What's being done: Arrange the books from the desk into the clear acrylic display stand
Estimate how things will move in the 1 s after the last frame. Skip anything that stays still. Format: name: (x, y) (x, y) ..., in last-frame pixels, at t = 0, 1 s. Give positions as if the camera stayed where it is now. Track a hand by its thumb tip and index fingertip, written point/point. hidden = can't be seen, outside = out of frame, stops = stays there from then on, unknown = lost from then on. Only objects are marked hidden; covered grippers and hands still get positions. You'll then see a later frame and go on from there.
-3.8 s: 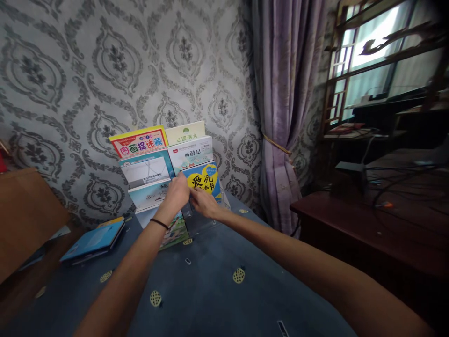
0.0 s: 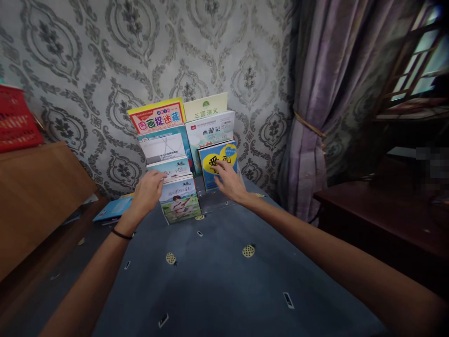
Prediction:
left hand: (162, 179)/(168, 178) (171, 187)/(176, 178)

